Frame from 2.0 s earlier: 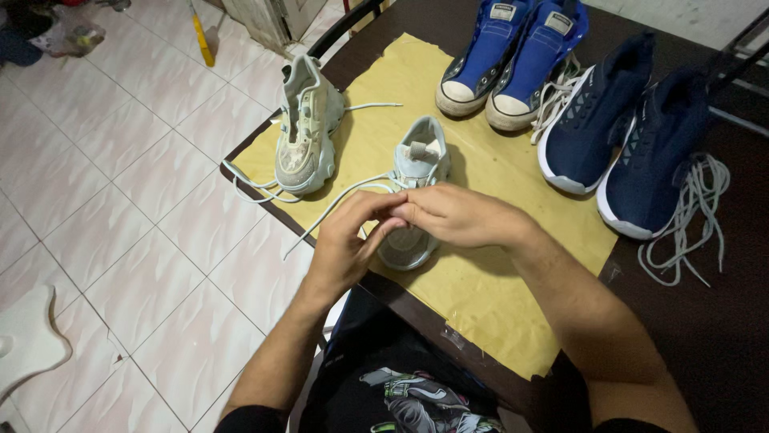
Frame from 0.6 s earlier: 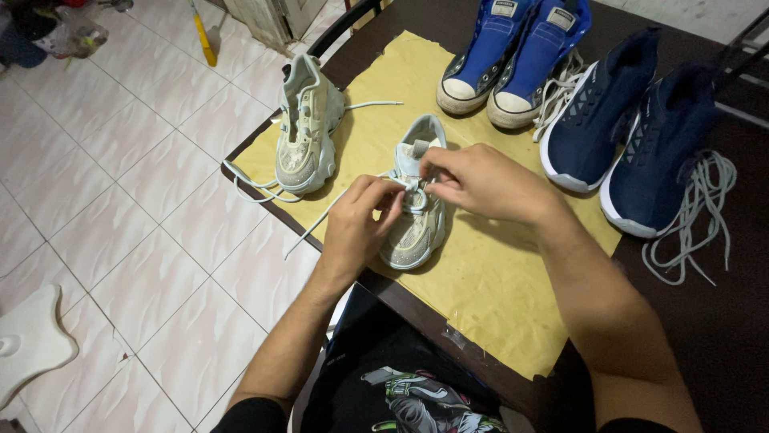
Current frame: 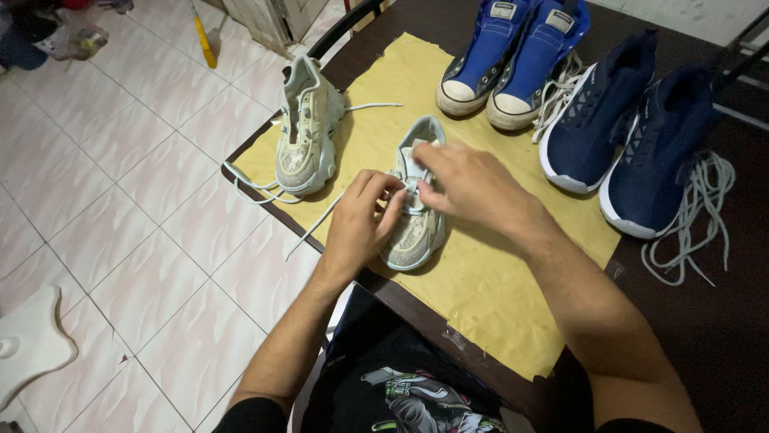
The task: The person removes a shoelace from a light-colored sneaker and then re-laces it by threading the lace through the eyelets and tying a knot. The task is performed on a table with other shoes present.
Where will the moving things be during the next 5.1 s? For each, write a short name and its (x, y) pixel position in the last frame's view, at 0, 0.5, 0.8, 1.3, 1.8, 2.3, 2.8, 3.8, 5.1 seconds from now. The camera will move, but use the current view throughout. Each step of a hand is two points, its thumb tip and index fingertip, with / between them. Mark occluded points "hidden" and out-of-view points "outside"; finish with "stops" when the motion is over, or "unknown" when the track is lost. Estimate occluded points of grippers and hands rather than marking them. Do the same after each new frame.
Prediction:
pale gray shoelace: (411, 192) (412, 195) (411, 193) (411, 192) (420, 188) (411, 194) (413, 191) (417, 194) (435, 187)
left hand: (404, 195)/(398, 186) (402, 195)/(397, 187) (401, 193)/(396, 187) (410, 206)/(399, 189) (413, 212)/(392, 173) (412, 212)/(393, 169) (407, 212)/(392, 171) (389, 180)/(381, 169) (443, 164)/(448, 123)
right hand: (423, 188)/(425, 167) (415, 169)/(420, 163) (408, 158)/(408, 150) (422, 180)/(396, 148) (677, 31)/(688, 15) (430, 204)/(435, 192) (489, 165)/(496, 168) (452, 188)/(451, 180) (479, 177)/(475, 169)

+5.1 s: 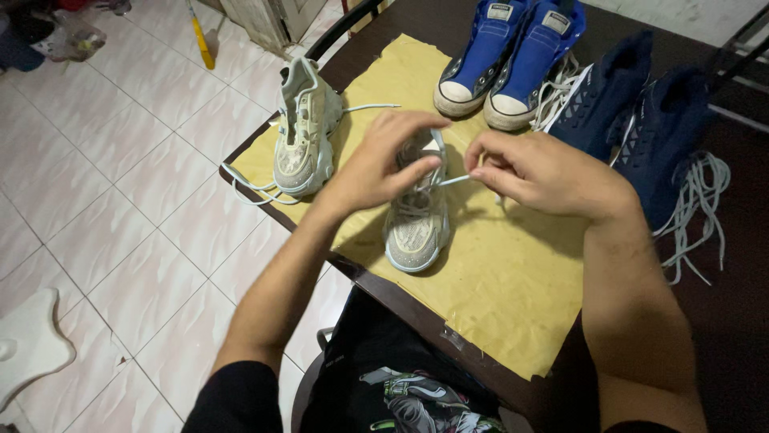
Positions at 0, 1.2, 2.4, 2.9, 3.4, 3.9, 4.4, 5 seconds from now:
pale gray shoelace: (430, 188) (412, 203) (421, 194) (420, 199) stops
left hand: (438, 164)/(442, 124) (339, 179)/(344, 181) (410, 204)/(413, 187) (414, 205)/(412, 184) (414, 204)/(408, 192) (422, 193)/(421, 185) stops
right hand: (473, 177)/(469, 169) (450, 199)/(438, 195) (435, 183)/(429, 181) (428, 195)/(411, 180) (445, 194)/(434, 184) (446, 191)/(435, 186) stops

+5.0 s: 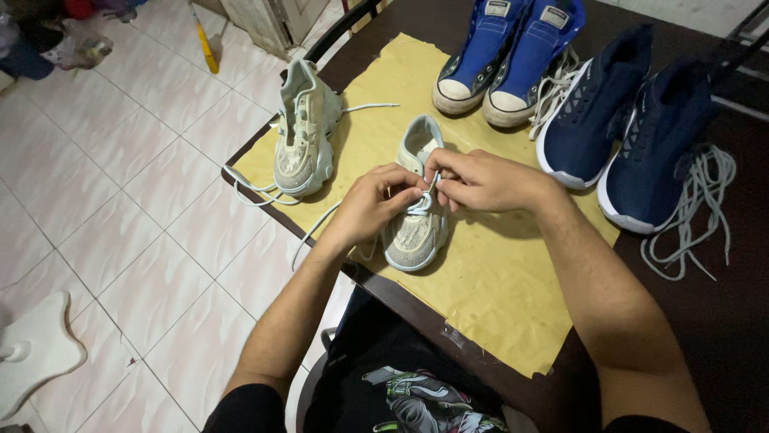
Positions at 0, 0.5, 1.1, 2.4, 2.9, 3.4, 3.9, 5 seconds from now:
left hand: (420, 194)/(423, 186) (421, 191)/(424, 183) (416, 195)/(421, 163) (396, 205)/(417, 179) (409, 169)/(412, 142) (418, 151)/(416, 147) (409, 152)/(414, 148) (392, 164)/(416, 158)
right hand: (440, 186)/(432, 185) (439, 184)/(429, 175) (427, 191)/(434, 200) (480, 170)/(485, 170) (459, 196)/(463, 180) (443, 191)/(446, 189) (449, 188)/(456, 186) (420, 203)/(400, 163)

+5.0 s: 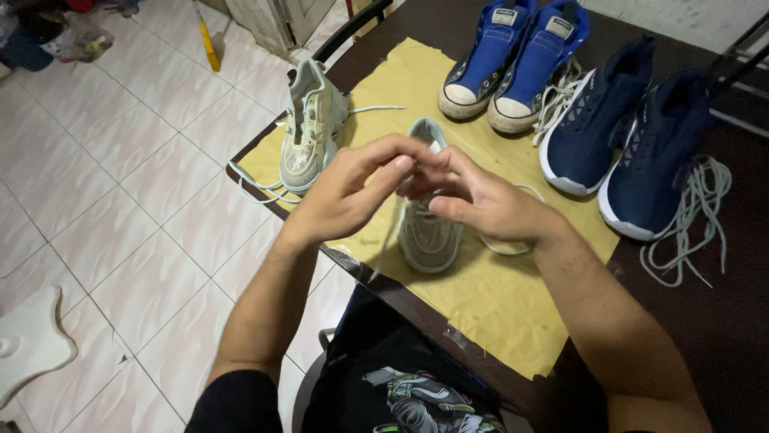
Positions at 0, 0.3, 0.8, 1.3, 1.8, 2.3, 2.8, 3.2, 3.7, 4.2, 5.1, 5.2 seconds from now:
pale gray shoelace: (423, 200) (428, 185) (429, 185) (429, 193) (423, 197) (420, 198) (422, 200) (424, 200) (422, 197) (419, 195) stops
left hand: (404, 166)/(428, 162) (411, 125)/(418, 122) (394, 175)/(414, 139) (413, 184)/(407, 155) (393, 190)/(397, 179) (398, 195)/(397, 180) (409, 207)/(402, 177) (412, 204)/(394, 168) (365, 176)/(370, 176) (255, 172)/(266, 169) (178, 192)/(192, 192) (176, 195)/(189, 194)
right hand: (430, 206)/(411, 166) (481, 177)/(475, 148) (541, 171)/(519, 136) (595, 75)/(573, 84) (428, 180)/(418, 173) (419, 185)/(414, 174) (420, 192)/(416, 183) (420, 194)/(418, 190) (423, 183)/(428, 188) (430, 197)/(429, 188) (423, 186)/(420, 179) (428, 170)/(423, 164)

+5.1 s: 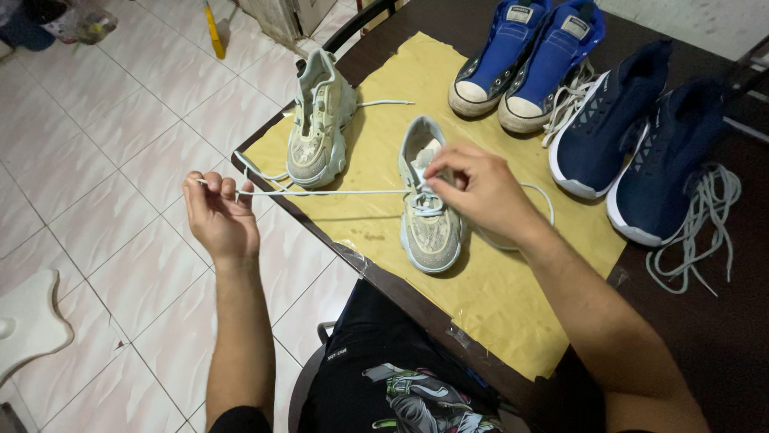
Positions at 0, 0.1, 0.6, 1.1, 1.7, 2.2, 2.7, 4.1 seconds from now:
light gray and beige sneaker: (430, 198) (431, 199) (431, 200) (429, 200) (432, 200) (435, 201) (435, 201) (451, 190)
pale gray shoelace: (422, 195) (423, 193) (425, 198) (428, 198) (431, 197) (431, 198) (438, 199) (453, 178)
left hand: (187, 180)/(200, 181) (184, 183)/(197, 182) (139, 206)/(154, 209) (362, 196)/(361, 181) (400, 193)/(398, 191) (395, 193)/(396, 199) (425, 157)/(413, 142) (460, 141)/(438, 127)
right hand: (435, 184)/(432, 177) (442, 168)/(436, 161) (442, 181)/(433, 153) (429, 160)/(428, 166) (437, 154)/(439, 153) (458, 193)/(465, 195) (457, 183)/(458, 193) (520, 156)/(514, 157)

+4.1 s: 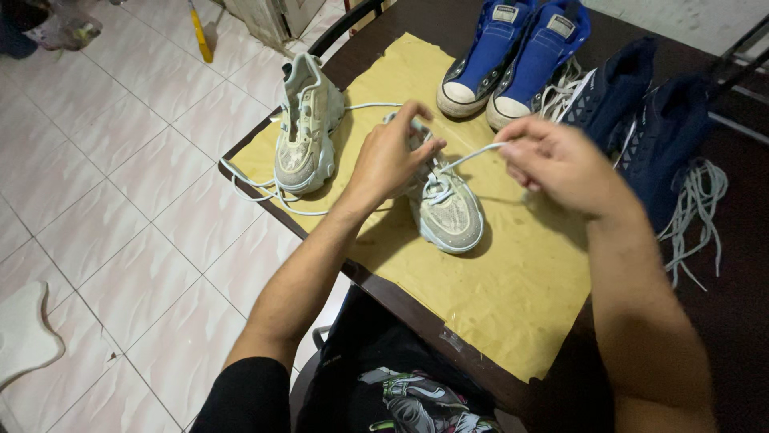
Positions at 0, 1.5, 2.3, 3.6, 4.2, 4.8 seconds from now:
pale gray shoelace: (439, 180) (429, 210) (428, 196) (424, 194) (422, 193) (430, 191)
left hand: (445, 143)/(423, 130) (422, 220)/(420, 211) (409, 192)/(408, 188) (413, 194)/(409, 185) (414, 196)/(413, 181) (369, 173)/(370, 174)
right hand: (503, 156)/(498, 158) (437, 222)/(433, 208) (443, 198)/(443, 191) (436, 196)/(441, 190) (423, 191)/(434, 184) (473, 178)/(481, 170)

